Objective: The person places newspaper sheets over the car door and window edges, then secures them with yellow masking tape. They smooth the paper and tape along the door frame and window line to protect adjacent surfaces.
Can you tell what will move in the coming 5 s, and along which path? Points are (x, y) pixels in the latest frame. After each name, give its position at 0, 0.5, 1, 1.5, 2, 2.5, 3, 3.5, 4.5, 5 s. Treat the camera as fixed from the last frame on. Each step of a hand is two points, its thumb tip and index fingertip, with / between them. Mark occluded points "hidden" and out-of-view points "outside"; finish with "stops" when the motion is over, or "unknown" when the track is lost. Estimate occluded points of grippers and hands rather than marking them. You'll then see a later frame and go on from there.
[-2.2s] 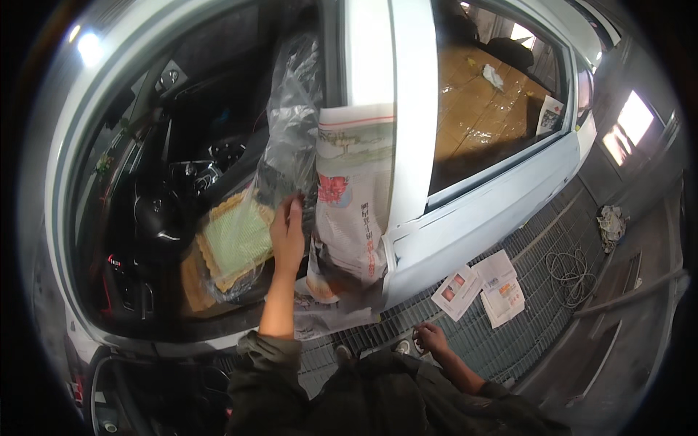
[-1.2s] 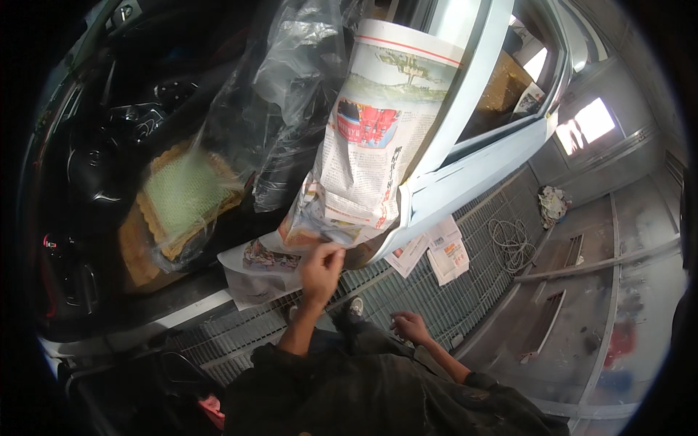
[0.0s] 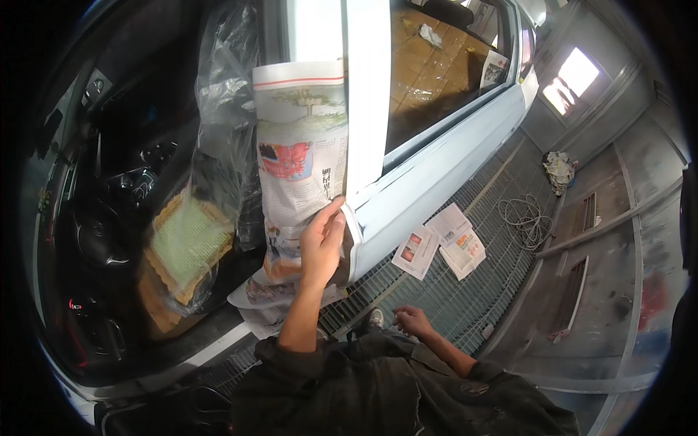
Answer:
yellow masking tape roll: (401, 326) (396, 310) (403, 306) (427, 309) (433, 308) (410, 404) outside (505, 330) (515, 270) (502, 236)
left hand: (338, 215)/(339, 200) (334, 210)/(330, 203) (321, 201)/(316, 190) (325, 266)/(326, 260) (360, 354)/(360, 353) (374, 406)/(374, 404) (372, 407)/(370, 405) (390, 388)/(385, 387) (425, 324)/(422, 326) (450, 330)/(443, 333)
right hand: (398, 314)/(392, 311) (392, 298)/(386, 298) (398, 291)/(394, 294) (417, 299)/(412, 300) (419, 302)/(415, 299) (421, 402)/(402, 404) outside (502, 344)/(498, 347) (508, 272)/(506, 279) (500, 243)/(499, 247)

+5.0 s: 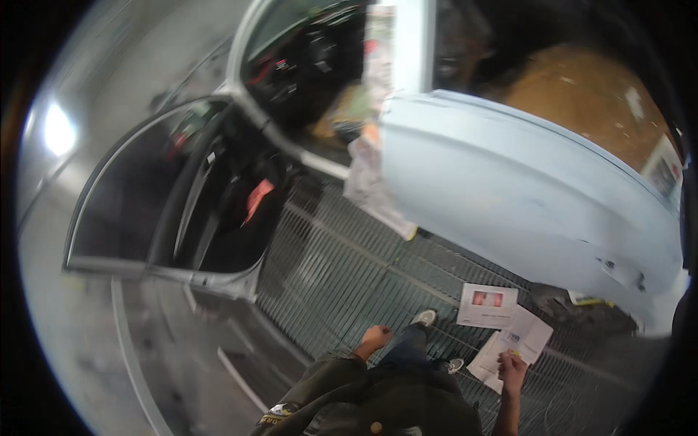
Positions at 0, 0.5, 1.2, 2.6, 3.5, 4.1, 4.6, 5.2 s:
yellow masking tape roll: (514, 356) (514, 366) (467, 390) (495, 345) (504, 343) (501, 356) (463, 347) (502, 350)
newspaper sheet with red photo: (487, 305) (487, 305) (487, 305) (479, 351) (443, 339) (419, 332) (447, 322) (438, 333)
left hand: (391, 335)/(388, 332) (385, 383)/(383, 380) (407, 351)/(405, 350) (462, 346)/(461, 345) (392, 349)/(391, 341) (351, 319)/(350, 321) (426, 340)/(421, 344) (419, 338)/(423, 336)
right hand: (503, 355)/(499, 358) (498, 363)/(496, 370) (452, 383)/(452, 390) (469, 357)/(478, 342) (489, 365)/(495, 350) (480, 349)/(483, 340) (433, 356)/(444, 354) (466, 354)/(478, 338)

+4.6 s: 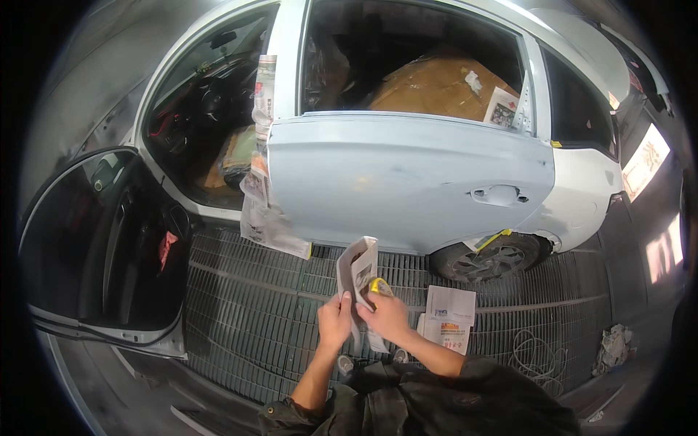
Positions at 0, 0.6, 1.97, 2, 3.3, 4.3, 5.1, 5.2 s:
yellow masking tape roll: (380, 290) (415, 283) (405, 276) (409, 273) (395, 279) (452, 245) (419, 266) (417, 266)
newspaper sheet with red photo: (359, 281) (355, 292) (354, 288) (357, 287) (402, 300) (400, 282) (388, 285) (383, 291)
left hand: (345, 293)/(344, 304) (339, 293)/(342, 295) (318, 289)/(320, 288) (313, 289)/(312, 286) (369, 303)/(363, 304) (344, 272)/(343, 264) (373, 283)/(371, 280) (375, 285)/(374, 282)
right hand: (358, 306)/(367, 303) (386, 296)/(390, 283) (389, 286)/(386, 286) (389, 285)/(386, 285) (383, 306)/(382, 297) (437, 270)/(439, 267) (394, 283)/(403, 272) (391, 281)/(399, 272)

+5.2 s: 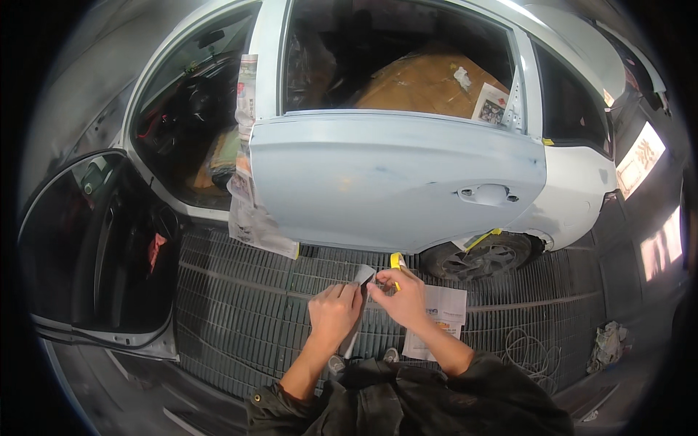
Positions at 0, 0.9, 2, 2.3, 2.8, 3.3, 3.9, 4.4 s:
yellow masking tape roll: (398, 270) (389, 272) (440, 283) (457, 263) (493, 279) (455, 356) (444, 362) (412, 315)
newspaper sheet with red photo: (362, 296) (366, 305) (352, 313) (325, 287) (294, 266) (270, 314) (268, 315) (289, 300)
torn newspaper half with red photo: hidden hidden hidden (413, 285) (442, 279) (443, 320) (458, 347) (437, 352)
left hand: (355, 290)/(354, 287) (357, 291)/(358, 287) (306, 317)/(299, 308) (290, 285)/(291, 285) (239, 257)/(242, 257) (225, 298)/(229, 297) (230, 298)/(231, 298) (256, 285)/(261, 293)
right hand: (371, 286)/(379, 277) (368, 291)/(371, 284) (429, 296)/(431, 298) (453, 266)/(450, 271) (490, 271)/(486, 274) (468, 337)/(465, 340) (458, 347)/(455, 349) (421, 318)/(411, 321)

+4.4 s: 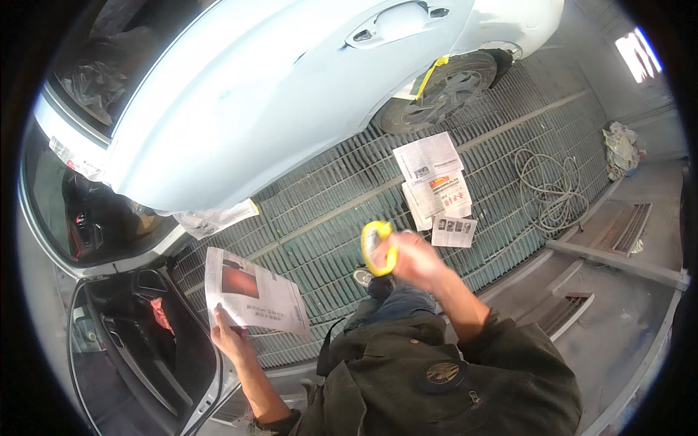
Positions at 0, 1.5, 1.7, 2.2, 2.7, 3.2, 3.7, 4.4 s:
yellow masking tape roll: (378, 247) (317, 100) outside outside (203, 70) (198, 71) (208, 64) (209, 57)
newspaper sheet with red photo: (254, 294) (259, 165) (246, 137) (215, 86) (239, 89) (217, 66) (215, 83) (207, 83)
left hand: (216, 310)/(227, 310) (201, 231)/(202, 226) (168, 213)/(174, 211) (173, 152)/(178, 151) (170, 166)/(172, 166) (188, 76)/(187, 74) (152, 131)/(155, 130) (148, 139)/(137, 131)
right hand: (391, 245)/(381, 256) (306, 129)/(326, 131) (347, 33)/(361, 26) outside (207, 53)/(196, 51) (196, 69)/(190, 63) (214, 35)/(208, 42) (223, 18)/(215, 27)

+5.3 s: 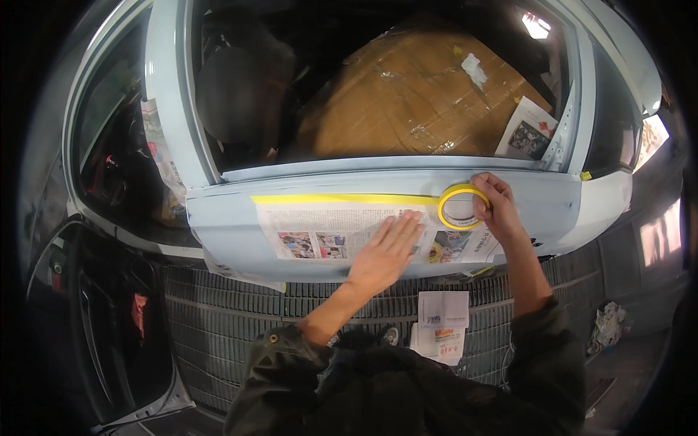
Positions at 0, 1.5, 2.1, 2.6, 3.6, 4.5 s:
yellow masking tape roll: (462, 207) hidden (532, 227) (578, 295) (148, 384) (154, 330)
newspaper sheet with red photo: (376, 232) (401, 230) (403, 226) (394, 307) (198, 434) (184, 400)
left hand: (412, 255)/(418, 224) (487, 244)/(497, 216) (320, 224)/(307, 198) (372, 316)/(361, 311) outside/(204, 431) unknown
right hand: (475, 184)/(471, 185) (513, 199)/(524, 207) (520, 235)/(528, 239) (562, 313)/(568, 311) (176, 404)/(158, 401) (169, 352)/(164, 349)

